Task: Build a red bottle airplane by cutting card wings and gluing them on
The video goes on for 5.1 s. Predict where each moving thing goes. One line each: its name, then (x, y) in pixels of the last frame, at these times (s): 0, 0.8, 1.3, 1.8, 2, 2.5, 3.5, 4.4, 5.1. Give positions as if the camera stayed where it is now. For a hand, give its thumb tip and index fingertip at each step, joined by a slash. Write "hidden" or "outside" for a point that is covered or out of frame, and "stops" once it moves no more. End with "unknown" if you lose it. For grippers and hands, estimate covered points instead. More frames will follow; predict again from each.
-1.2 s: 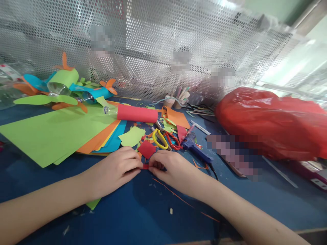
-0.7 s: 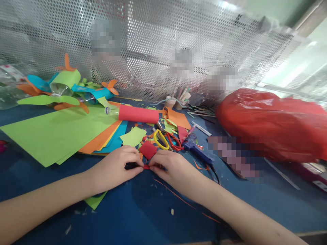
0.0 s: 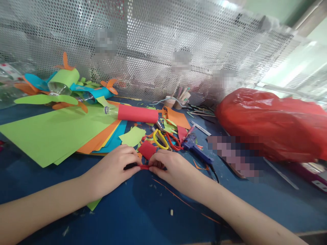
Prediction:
small folded red card strip: (145, 167) (144, 167) (146, 151) (149, 142) (149, 142) (146, 141) stops
blue hot glue gun: (196, 149) (196, 149) (196, 149) (196, 149) (195, 145) (200, 130) (177, 137) (176, 141) (177, 143)
left hand: (140, 165)/(142, 167) (139, 164)/(144, 168) (146, 153)/(148, 153) (152, 138)/(150, 140) (152, 139)/(150, 140) (151, 139)/(147, 139) (150, 139)/(148, 138) (150, 140)/(151, 139) (150, 141)/(151, 138)
right hand: (152, 169)/(149, 168) (152, 169)/(148, 171) (148, 157)/(153, 157) (190, 139)/(196, 142) (194, 152)/(200, 151) (194, 130)/(195, 130) (170, 141)/(172, 160) (169, 147)/(176, 164) (170, 151)/(182, 165)

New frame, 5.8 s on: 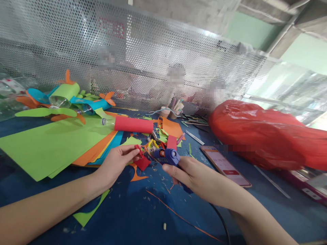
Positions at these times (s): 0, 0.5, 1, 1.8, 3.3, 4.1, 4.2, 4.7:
small folded red card strip: (139, 150) (141, 152) (142, 153) (141, 151) (145, 158) (145, 161) (145, 161) (141, 164)
blue hot glue gun: (168, 157) (169, 154) (171, 151) (186, 153) (192, 162) stops
left hand: (142, 150)/(143, 148) (145, 153)/(147, 151) (146, 155)/(147, 154) (143, 150)/(143, 148) (147, 158)/(147, 156) (146, 164)/(147, 162) (147, 164)/(146, 162) (146, 169)/(144, 170)
right hand: (163, 165)/(177, 179) (162, 161)/(177, 175) (165, 159)/(176, 174) (185, 160)/(188, 154) (149, 163)/(149, 162) (147, 169)/(147, 169) (149, 169)/(147, 170) (153, 162)/(157, 163)

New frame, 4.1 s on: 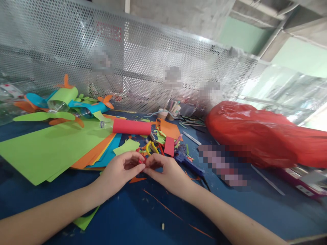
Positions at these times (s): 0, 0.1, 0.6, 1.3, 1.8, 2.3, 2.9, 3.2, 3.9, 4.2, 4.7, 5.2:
small folded red card strip: (143, 163) (143, 162) (139, 166) (144, 168) (148, 171) (142, 157) (143, 160) (143, 159) (155, 152) (154, 156) stops
yellow-handled scissors: (151, 148) (151, 148) (151, 148) (151, 148) (151, 148) (151, 148) (151, 148) (151, 148) (151, 148) (151, 148) (158, 140) (158, 141)
left hand: (144, 165)/(145, 163) (145, 166)/(144, 164) (143, 170)/(142, 171) (132, 145)/(133, 144) (148, 172)/(148, 170) (143, 158)/(141, 155) (144, 161)/(143, 158) (145, 162)/(144, 159) (139, 153)/(137, 157) (138, 152)/(138, 164) (136, 168)/(147, 154) (132, 167)/(139, 171)
right hand: (145, 170)/(145, 171) (147, 170)/(145, 171) (150, 163)/(154, 164) (169, 156)/(172, 152) (169, 145)/(166, 143) (148, 155)/(148, 154) (142, 168)/(151, 160) (143, 168)/(150, 160) (155, 159)/(159, 151) (153, 164)/(150, 155) (159, 159)/(154, 152) (153, 153)/(154, 151)

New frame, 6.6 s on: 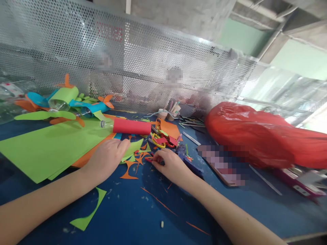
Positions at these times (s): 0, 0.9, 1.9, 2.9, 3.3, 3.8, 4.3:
small folded red card strip: (150, 160) (150, 169) (152, 168) (148, 159) (146, 157) (143, 159) (141, 162)
green card wing: (133, 148) (140, 177) (139, 151) (148, 165) (150, 170) (146, 182) (151, 194)
left hand: (127, 147)/(130, 151) (143, 192)/(141, 177) (132, 146)/(133, 146) (142, 159)/(145, 157) (143, 160)/(149, 155) (142, 160)/(142, 158) (136, 161)/(139, 161)
right hand: (155, 162)/(154, 163) (155, 171)/(155, 171) (158, 172)/(157, 173) (154, 157)/(151, 156) (152, 157)/(152, 156) (148, 158)/(150, 157) (154, 165)/(148, 161)

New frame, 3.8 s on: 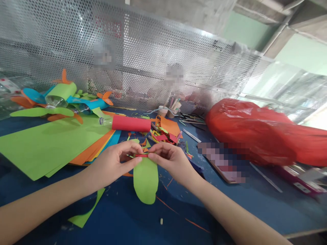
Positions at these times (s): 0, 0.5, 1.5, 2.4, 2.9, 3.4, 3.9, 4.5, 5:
blue hot glue gun: (194, 165) (194, 165) (186, 157) (195, 167) (172, 173) (158, 171) (155, 171) (155, 171) (161, 168)
green card wing: (146, 179) (149, 190) stops
left hand: (141, 157)/(142, 155) (135, 158)/(139, 158) (137, 159)/(140, 162) (139, 156)/(139, 157) (137, 154)/(138, 154) (136, 157)/(138, 159) stops
right hand: (147, 155)/(149, 154) (153, 162)/(148, 158) (181, 158)/(190, 159) (179, 164)/(180, 175) (161, 175)/(173, 192) (152, 178)/(166, 194) (151, 177)/(167, 191) (151, 177)/(172, 196) (157, 174)/(178, 192)

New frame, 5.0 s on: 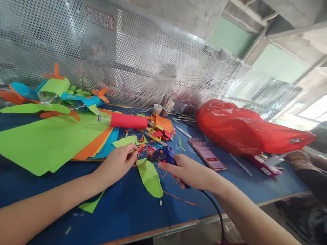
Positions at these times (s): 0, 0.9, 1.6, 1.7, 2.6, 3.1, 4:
small folded red card strip: (138, 151) (138, 150) (142, 149) (142, 149) (141, 159) stops
blue hot glue gun: (165, 156) (182, 156) hidden hidden hidden hidden hidden
left hand: (137, 152)/(139, 154) (138, 152)/(139, 155) (141, 152)/(142, 152) (140, 152)/(142, 152) (161, 200)/(154, 179) stops
right hand: (158, 164)/(175, 177) (176, 161)/(182, 163) (148, 154)/(143, 149) (145, 153)/(142, 152) (146, 158)/(145, 158) (145, 158)/(144, 160) (146, 159)/(141, 161)

